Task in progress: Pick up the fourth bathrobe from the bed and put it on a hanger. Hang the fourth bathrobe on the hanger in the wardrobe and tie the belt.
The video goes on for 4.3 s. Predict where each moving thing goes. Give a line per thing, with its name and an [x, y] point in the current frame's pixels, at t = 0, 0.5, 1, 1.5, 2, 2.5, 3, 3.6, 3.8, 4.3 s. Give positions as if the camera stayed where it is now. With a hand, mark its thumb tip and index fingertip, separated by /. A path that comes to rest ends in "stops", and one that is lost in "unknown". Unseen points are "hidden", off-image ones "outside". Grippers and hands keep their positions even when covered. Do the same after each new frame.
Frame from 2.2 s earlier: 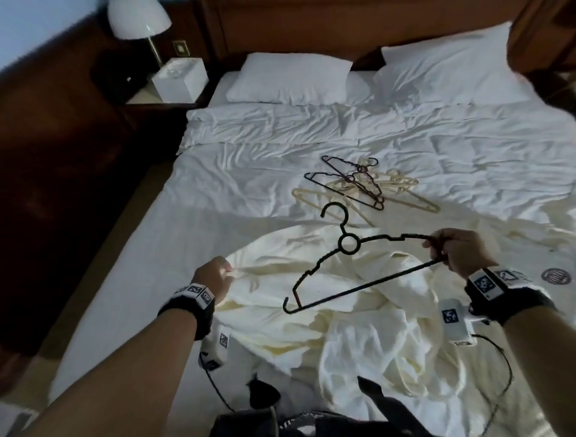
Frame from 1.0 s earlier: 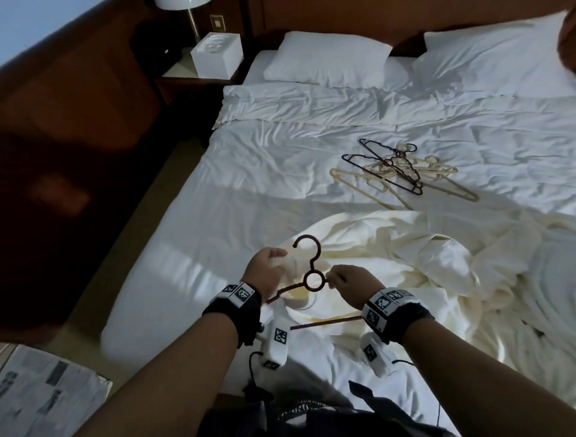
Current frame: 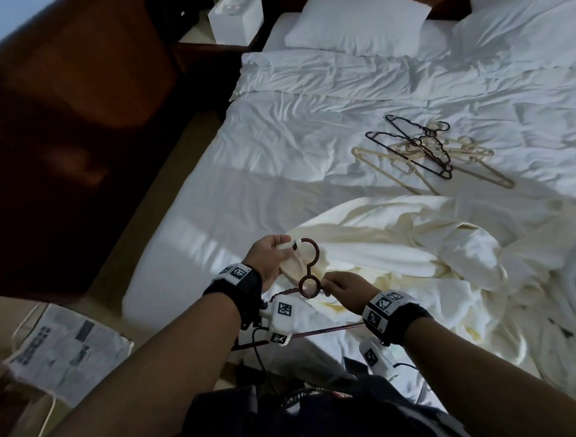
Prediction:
dark red plastic hanger: [310, 299] [330, 282] [323, 295] [144, 318] hidden hidden hidden hidden hidden hidden
white bathrobe with belt: [405, 261] [425, 265] [415, 288] [271, 335] outside hidden hidden hidden hidden hidden
left hand: [291, 254]/[290, 243] [320, 269]/[302, 252] [315, 293]/[303, 284] [103, 331]/[92, 316] unknown
right hand: [322, 281]/[328, 294] [333, 259]/[341, 266] [319, 277]/[296, 256] [180, 270]/[183, 255] outside unknown

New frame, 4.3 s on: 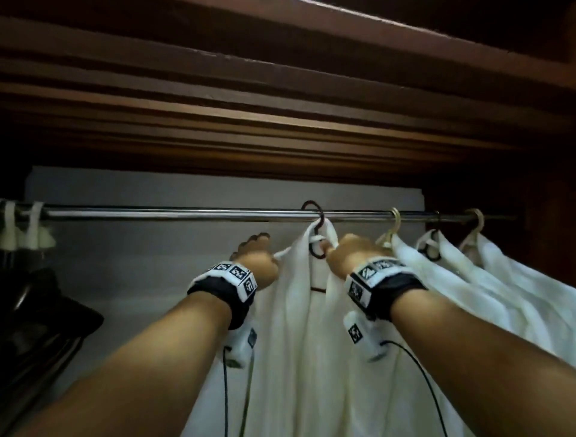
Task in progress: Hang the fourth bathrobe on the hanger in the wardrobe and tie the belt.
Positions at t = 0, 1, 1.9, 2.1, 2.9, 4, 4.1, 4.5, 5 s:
dark red plastic hanger: [318, 250] [306, 267] [309, 253] [309, 253] hidden hidden hidden hidden hidden
white bathrobe with belt: [311, 360] [296, 368] [300, 398] [310, 396] [310, 422] [330, 432] [333, 433] [315, 434] outside
left hand: [277, 255]/[267, 238] [277, 260]/[272, 273] outside/[275, 407] outside outside outside outside outside outside
right hand: [323, 237]/[340, 246] [308, 256]/[320, 275] outside outside outside outside outside outside outside

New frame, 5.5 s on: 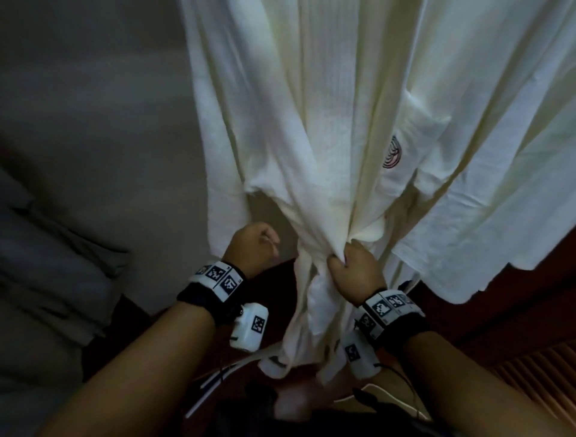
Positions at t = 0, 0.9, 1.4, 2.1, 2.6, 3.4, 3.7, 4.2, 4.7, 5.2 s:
white bathrobe with belt: [315, 162] [318, 162] [308, 183] [367, 225] [383, 239] [312, 239] [306, 236] [289, 275] [272, 239] [302, 232]
left hand: [267, 247]/[278, 246] [196, 212]/[193, 217] [153, 261]/[138, 259] [340, 382]/[335, 359] [368, 383]/[331, 406] [318, 433]/[319, 433] [299, 422]/[293, 420] [245, 390]/[243, 387] outside outside/[279, 431]
right hand: [331, 255]/[334, 259] [452, 239]/[438, 239] [448, 269]/[441, 271] [456, 417]/[426, 397] outside [322, 418]/[337, 415] outside/[338, 364] outside/[428, 355] [297, 377]/[296, 370] [351, 371]/[347, 363]

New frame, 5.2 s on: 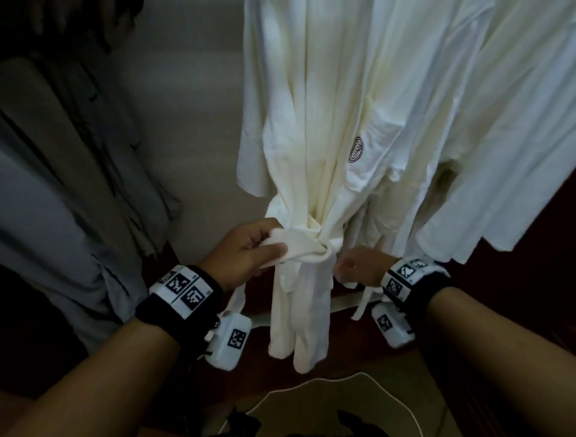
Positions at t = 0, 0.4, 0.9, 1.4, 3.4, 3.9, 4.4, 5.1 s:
white bathrobe with belt: [315, 158] [347, 135] [338, 122] [358, 30] outside outside outside [434, 2]
white bathrobe on cream hanger: [495, 135] [495, 135] [495, 135] [500, 20] outside outside outside outside
white bathrobe on dark hanger: [537, 165] [537, 165] [537, 165] [537, 165] [537, 165] [537, 165] outside outside
left hand: [288, 245]/[286, 246] [333, 208]/[331, 202] [254, 182]/[245, 179] outside outside unknown
right hand: [337, 274]/[335, 273] [357, 207]/[354, 216] [417, 204]/[424, 210] outside outside unknown

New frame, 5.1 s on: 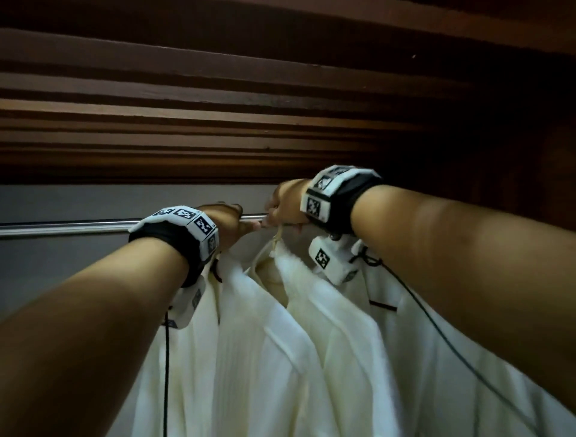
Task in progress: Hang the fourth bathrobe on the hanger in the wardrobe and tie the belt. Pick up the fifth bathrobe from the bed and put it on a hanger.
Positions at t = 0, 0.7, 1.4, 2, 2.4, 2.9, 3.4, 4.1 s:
dark red plastic hanger: [217, 272] [276, 267] hidden hidden hidden hidden hidden hidden
white bathrobe with belt: [234, 365] [286, 360] hidden hidden hidden hidden hidden hidden
white bathrobe on cream hanger: [333, 347] [420, 358] hidden hidden hidden hidden hidden hidden
white bathrobe on dark hanger: [414, 347] [502, 361] hidden hidden hidden hidden hidden hidden
left hand: [259, 223]/[237, 223] [293, 234]/[274, 224] unknown
right hand: [268, 222]/[276, 218] [346, 228]/[339, 208] unknown

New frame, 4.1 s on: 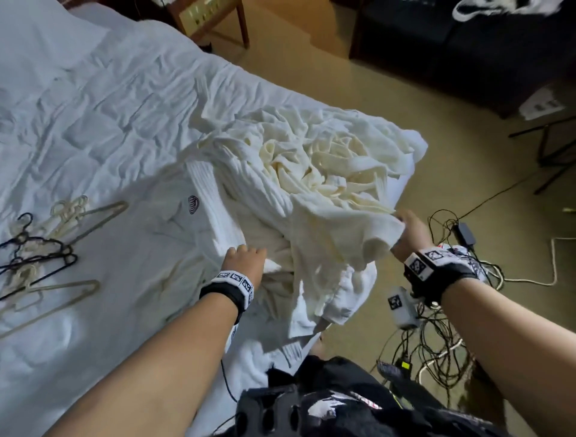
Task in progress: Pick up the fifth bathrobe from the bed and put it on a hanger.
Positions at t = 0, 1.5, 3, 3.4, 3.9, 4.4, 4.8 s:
white bathrobe with logo: [270, 234] [106, 327] [158, 326] [171, 309] [109, 346] outside [103, 307]
beige plastic hanger: [38, 302] [38, 302] [13, 307] outside outside outside outside
left hand: [252, 265]/[260, 257] outside outside [91, 415]/[98, 420] outside unknown
right hand: [387, 229]/[389, 223] outside [37, 300]/[48, 294] [7, 312]/[20, 309] outside outside outside

